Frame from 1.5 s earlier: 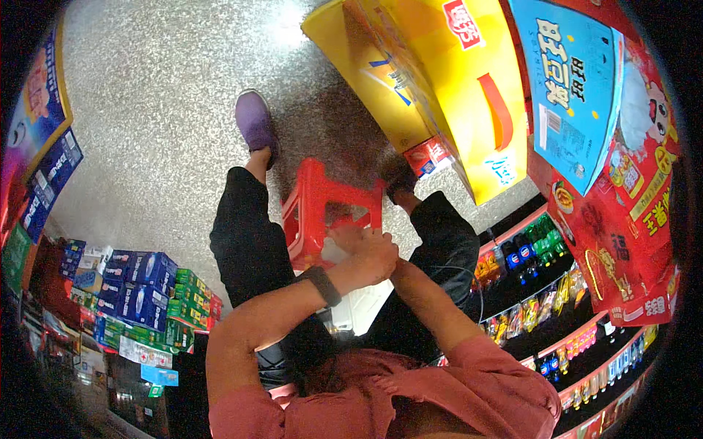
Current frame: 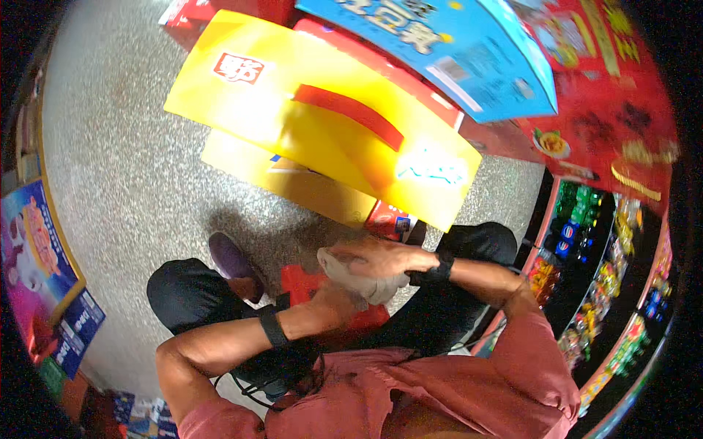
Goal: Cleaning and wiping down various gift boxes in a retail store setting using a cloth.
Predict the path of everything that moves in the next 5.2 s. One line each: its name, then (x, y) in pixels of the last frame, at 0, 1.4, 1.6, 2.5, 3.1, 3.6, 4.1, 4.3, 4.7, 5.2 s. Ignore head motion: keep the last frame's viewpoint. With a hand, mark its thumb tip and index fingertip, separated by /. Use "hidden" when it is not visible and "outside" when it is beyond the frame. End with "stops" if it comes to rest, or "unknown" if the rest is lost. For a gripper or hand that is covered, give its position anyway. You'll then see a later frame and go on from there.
grey-white cleaning cloth: (362, 279) (207, 65) (293, 99) (188, 53) (399, 87) (421, 111) (380, 149) (368, 178) (405, 182) (413, 145)
yellow gift box with red handle: (330, 123) (345, 116) (333, 106) (329, 149) (346, 143) stops
left hand: (369, 301)/(384, 283) (342, 158)/(341, 149) (332, 158)/(333, 156) (385, 154)/(393, 174) (373, 198)/(366, 215) (372, 236)/(371, 237) (367, 241)/(364, 246) (372, 234)/(366, 242) (364, 246)/(355, 254) (370, 262)/(360, 265)
right hand: (356, 268)/(339, 253) (228, 62)/(231, 53) (322, 114)/(318, 98) (223, 36)/(203, 33) (435, 107)/(421, 85) (440, 93)/(440, 86) (375, 118)/(379, 119) (367, 186)/(368, 171) (414, 159)/(406, 146) (417, 148)/(426, 127)

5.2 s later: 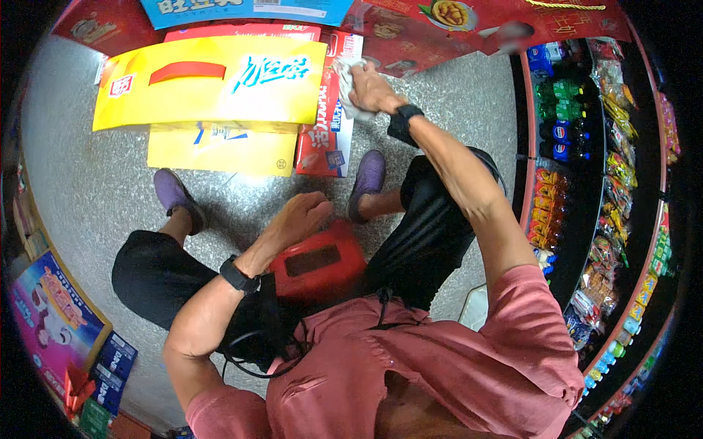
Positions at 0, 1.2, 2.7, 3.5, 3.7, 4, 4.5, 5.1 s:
grey-white cleaning cloth: (349, 88) (314, 167) (293, 158) (295, 192) (296, 193) (303, 198) (307, 152) (310, 161)
left hand: (329, 202)/(325, 211) (298, 161)/(293, 146) (292, 152)/(286, 148) (236, 140)/(235, 124) (183, 84)/(170, 70) (170, 58)/(189, 43) (163, 48)/(192, 35) (156, 68)/(187, 71)
right hand: (354, 89)/(356, 68) (308, 132)/(303, 140) (306, 212)/(299, 199) (290, 166)/(268, 155) (291, 168)/(273, 163) (292, 168)/(281, 173) (297, 127)/(312, 87) (301, 137)/(317, 83)

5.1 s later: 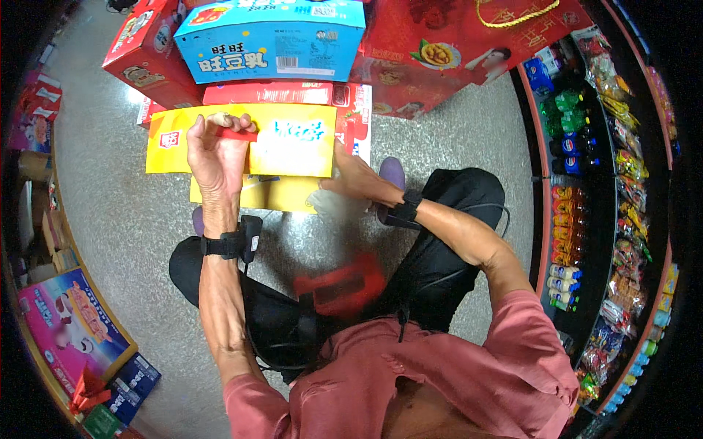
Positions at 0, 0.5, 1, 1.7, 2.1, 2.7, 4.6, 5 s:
grey-white cleaning cloth: (335, 202) (314, 79) (205, 105) (357, 97) outside (291, 17) (303, 69) (246, 57)
left hand: (197, 116)/(224, 120) (245, 101)/(254, 109) (271, 121)/(283, 123) (278, 129)/(269, 113) (305, 134)/(289, 116) (295, 134)/(281, 117) (295, 131)/(281, 114) (299, 133)/(286, 118)
right hand: (326, 180)/(338, 130) (332, 49)/(323, 40) (209, 101)/(190, 99) (366, 96)/(350, 78) outside (295, 12)/(281, 0) (334, 92)/(309, 81) (265, 72)/(254, 71)

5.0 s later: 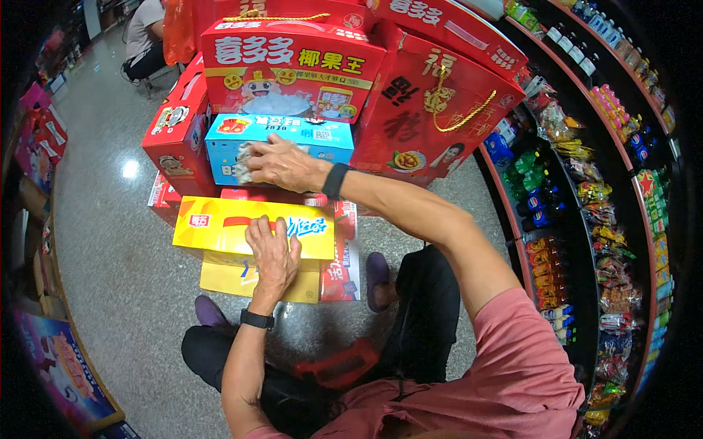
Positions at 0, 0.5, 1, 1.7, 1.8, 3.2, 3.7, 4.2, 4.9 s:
grey-white cleaning cloth: (248, 162) (375, 153) (378, 37) (359, 186) (357, 182) (410, 141) (443, 148) (429, 155) (277, 244)
left hand: (294, 234)/(282, 220) (276, 232)/(266, 220) (269, 236)/(260, 220) (270, 238)/(261, 222) (269, 238)/(260, 223) (258, 240)/(250, 222) (259, 234)/(252, 219) (265, 233)/(257, 220) (285, 227)/(264, 203)
right hand: (264, 177)/(254, 176) (382, 165)/(375, 156) (395, 52)/(391, 36) (369, 190)/(361, 184) (370, 192)/(361, 184) (410, 153)/(423, 139) (457, 156)/(463, 142) (437, 151)/(453, 143) (286, 222)/(273, 216)

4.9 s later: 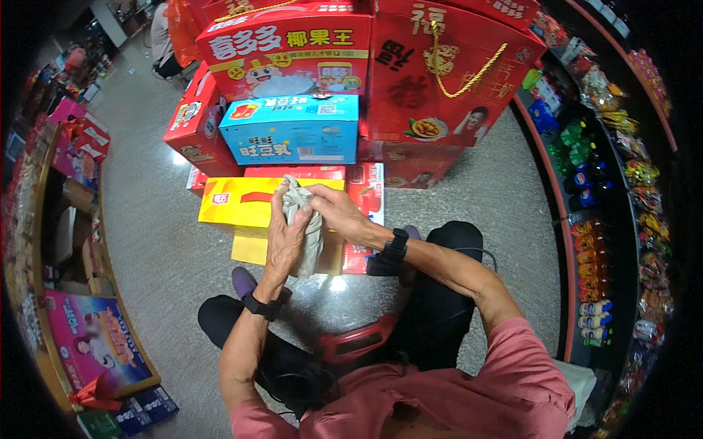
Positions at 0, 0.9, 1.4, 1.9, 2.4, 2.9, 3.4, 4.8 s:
grey-white cleaning cloth: (304, 219) (199, 105) (319, 97) (175, 80) (275, 45) (221, 27) (216, 37) (185, 41)
left hand: (308, 204)/(292, 181) (203, 92)/(183, 90) (315, 85)/(301, 80) (170, 69)/(164, 65) (282, 45)/(260, 23) (215, 24)/(198, 8) (226, 12)/(220, 15) (183, 22)/(181, 31)
right hand: (312, 198)/(302, 193) (332, 263)/(328, 251) (330, 245)/(329, 237) (349, 258)/(341, 247) (343, 253)/(345, 247) (351, 260)/(352, 251) (345, 271)/(344, 264) (352, 282)/(347, 269)

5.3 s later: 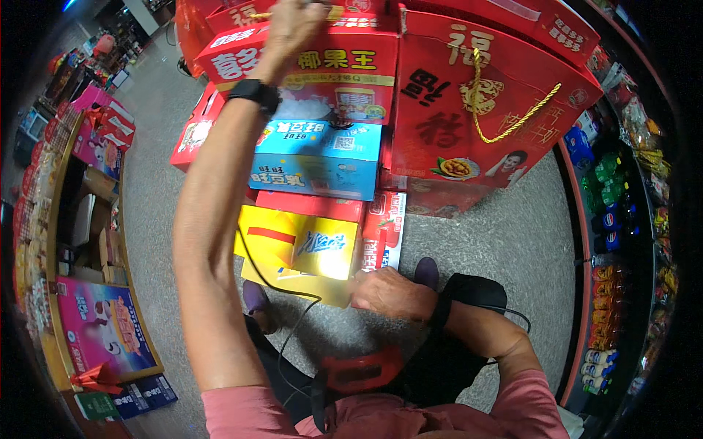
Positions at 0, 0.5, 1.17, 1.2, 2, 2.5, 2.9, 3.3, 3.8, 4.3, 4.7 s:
grey-white cleaning cloth: (319, 9) (372, 20) (198, 80) (202, 82) (223, 143) (215, 126) (226, 175) (223, 187) (222, 167) (182, 101) (211, 119)
left hand: outside (358, 36)/(374, 14) (190, 84)/(190, 69) (194, 83)/(194, 70) (217, 168)/(214, 142) (246, 132)/(251, 117) (216, 194)/(215, 181) (198, 175)/(203, 177) (199, 156)/(206, 154) (184, 112)/(176, 92) (213, 142)/(205, 117)
right hand: (362, 298)/(362, 291) (371, 272)/(374, 268) (393, 264)/(391, 255) (394, 265)/(391, 256) (379, 259)/(384, 251) (376, 261)/(381, 255) (382, 252)/(384, 247) (383, 257)/(388, 248) (379, 254)/(384, 246) (386, 248)/(390, 243) (385, 247)/(387, 241)

